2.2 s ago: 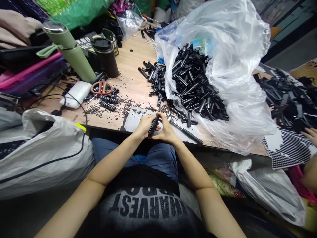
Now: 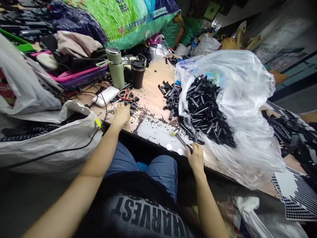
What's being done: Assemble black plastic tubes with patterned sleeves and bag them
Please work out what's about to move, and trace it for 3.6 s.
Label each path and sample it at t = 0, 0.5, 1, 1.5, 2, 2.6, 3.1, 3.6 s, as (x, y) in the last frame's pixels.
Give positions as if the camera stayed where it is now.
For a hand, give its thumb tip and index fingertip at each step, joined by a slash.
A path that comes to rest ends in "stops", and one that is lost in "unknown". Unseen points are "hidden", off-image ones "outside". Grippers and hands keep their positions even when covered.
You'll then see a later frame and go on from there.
small black-handled hammer: (185, 145) (192, 146) stops
black patterned plastic sleeve: hidden hidden hidden (164, 113) (153, 117) (155, 124) (152, 125) (150, 121)
left hand: (128, 111)/(130, 108) (133, 116)/(134, 115) (150, 123)/(151, 120) (152, 115)/(153, 113) (155, 120)/(155, 117) (160, 124)/(159, 122) (158, 125)/(157, 123) (155, 121)/(153, 117)
right hand: (188, 146)/(189, 144) (169, 124)/(169, 121) (167, 112)/(165, 112) (163, 113)/(162, 112) (155, 118)/(154, 115) (178, 129)/(176, 126) (199, 115)/(198, 111) (194, 113)/(192, 110)

